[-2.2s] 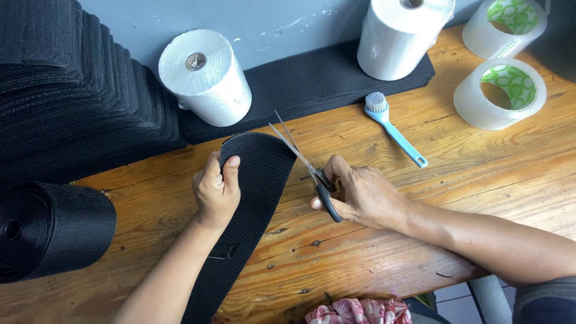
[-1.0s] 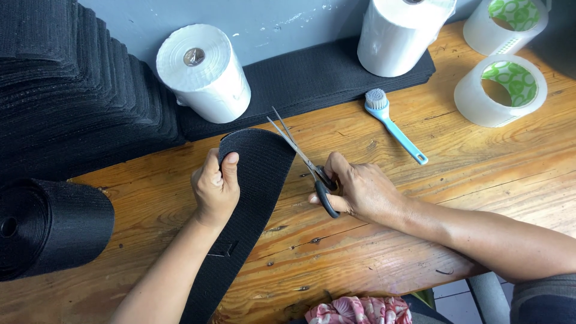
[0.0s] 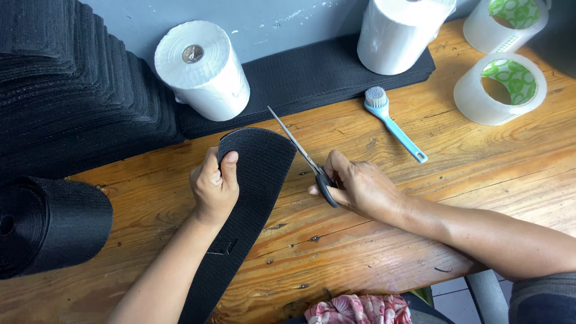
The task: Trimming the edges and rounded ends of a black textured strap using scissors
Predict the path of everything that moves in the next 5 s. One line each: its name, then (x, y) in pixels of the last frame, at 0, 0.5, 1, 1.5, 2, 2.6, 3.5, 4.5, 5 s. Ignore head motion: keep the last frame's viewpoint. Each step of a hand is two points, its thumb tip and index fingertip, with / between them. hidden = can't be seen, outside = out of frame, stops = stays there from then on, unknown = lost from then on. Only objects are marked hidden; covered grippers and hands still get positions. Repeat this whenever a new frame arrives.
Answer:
black textured strap with logo: (232, 234) (230, 235) (231, 234) (232, 234) (233, 236) (234, 239) (238, 249) (238, 252) (243, 250)
black-handled scissors: (311, 165) (315, 166) (312, 170) (312, 168) (314, 165) (348, 137) (358, 145) stops
left hand: (231, 152)/(232, 157) (229, 151)/(230, 159) (231, 152)/(230, 158) (231, 154)/(232, 159) (233, 155)/(233, 160) (252, 155)/(249, 159) (301, 179)/(286, 182) (301, 182)/(285, 193) (301, 181)/(285, 194)
right hand: (314, 190)/(331, 178) (315, 196)/(334, 180) (315, 201)/(332, 181) (312, 200)/(332, 178) (317, 196)/(336, 174) (369, 156)/(380, 136) (323, 184)/(323, 172) (320, 171)/(319, 180) (320, 172)/(326, 183)

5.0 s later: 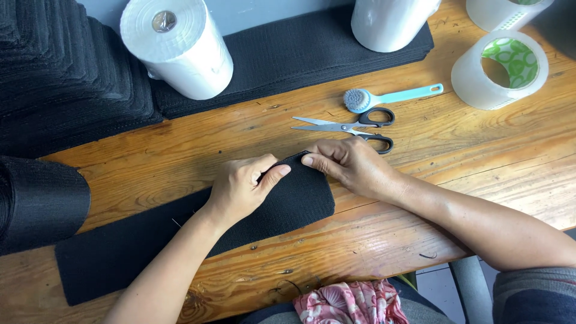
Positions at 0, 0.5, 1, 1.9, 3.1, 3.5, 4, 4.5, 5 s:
black textured strap with logo: (225, 236) (175, 215) stops
black-handled scissors: (347, 128) (347, 128) (344, 126) (331, 117) (334, 149) (334, 149) (333, 149) (329, 148) (328, 147)
left hand: (287, 165)/(270, 179) (279, 165)/(261, 176) (274, 161)/(257, 174) (273, 161)/(265, 168) (274, 165)/(255, 176) stops
right hand: (308, 156)/(313, 168) (363, 123)/(363, 118) (361, 140)/(369, 120) (357, 131)/(365, 112) (364, 170)/(366, 144) (363, 167)/(364, 145) (358, 175)/(364, 144) (351, 177)/(359, 142) (352, 174)/(362, 142)

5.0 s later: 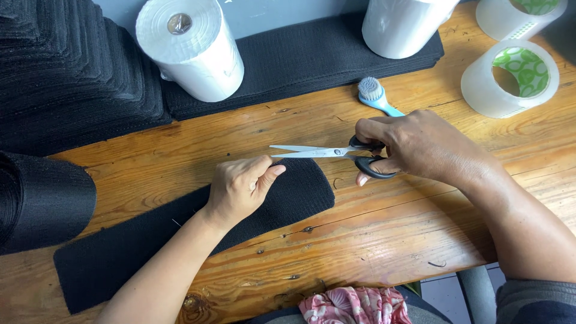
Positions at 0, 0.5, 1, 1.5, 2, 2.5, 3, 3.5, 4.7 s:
black textured strap with logo: (178, 217) (179, 216) (183, 216) (189, 217) (206, 210) (210, 200) (258, 193) (253, 140) (258, 170)
black-handled scissors: (339, 152) (337, 153) (378, 132) (388, 132) (367, 145) stops
left hand: (280, 169)/(260, 181) (282, 168)/(264, 180) (286, 169)/(266, 179) (298, 166)/(277, 175) (326, 135)/(303, 151) (314, 135)/(298, 149) (303, 152)/(294, 124) (261, 73)/(235, 55) (166, 172)/(172, 167)
right hand: (360, 180)/(370, 148) (358, 180)/(368, 147) (399, 155)/(407, 118) (401, 154)/(417, 122) (381, 157)/(385, 139) (342, 148)/(356, 162) (368, 120)/(378, 134) (390, 104)/(371, 82) (386, 181)/(393, 162)

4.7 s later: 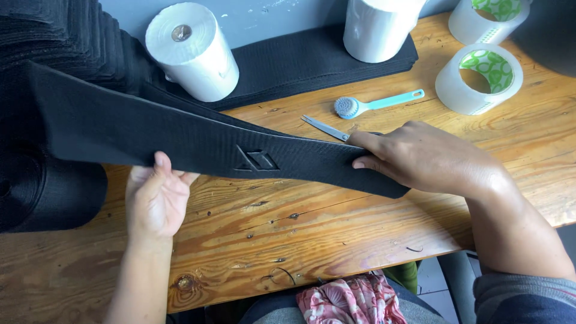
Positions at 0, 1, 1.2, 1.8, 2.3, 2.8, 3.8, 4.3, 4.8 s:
black textured strap with logo: (243, 155) (268, 158) (265, 161) (244, 152) (256, 149) (255, 149) (258, 142) stops
left hand: (164, 156)/(169, 152) (150, 166)/(159, 167) (144, 164)/(153, 157) (113, 165)/(123, 162) (125, 169)/(137, 170) (126, 175)/(117, 197) (128, 170)/(119, 193) (130, 170)/(125, 182) (129, 170)/(125, 182)
right hand: (358, 166)/(365, 151) (366, 159)/(366, 145) (363, 164)/(361, 145) (380, 170)/(379, 151) (386, 122)/(382, 122) (387, 126)/(387, 132) (394, 121)/(395, 121) stops

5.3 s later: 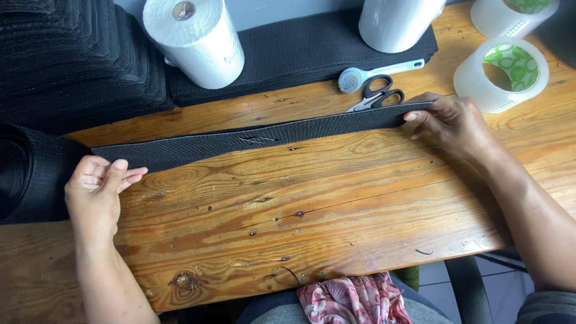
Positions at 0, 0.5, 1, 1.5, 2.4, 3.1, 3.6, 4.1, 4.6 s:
black textured strap with logo: (261, 138) (256, 136) (255, 139) (261, 144) (257, 184) (227, 211) (230, 228) (224, 224) (220, 224)
left hand: (120, 160)/(113, 170) (116, 163)/(109, 165) (115, 164)/(110, 166) (122, 171)/(118, 179) (129, 228)/(121, 236) (288, 140)/(263, 161) (276, 158)/(256, 170) (267, 154)/(252, 150) (265, 152)/(251, 149)
right hand: (407, 118)/(406, 119) (402, 121)/(394, 115) (397, 125)/(394, 130) (398, 119)/(412, 127) (379, 135)/(389, 143) (317, 144)/(321, 149) (309, 151)/(320, 156) (303, 149)/(309, 156) (312, 139)/(310, 152)

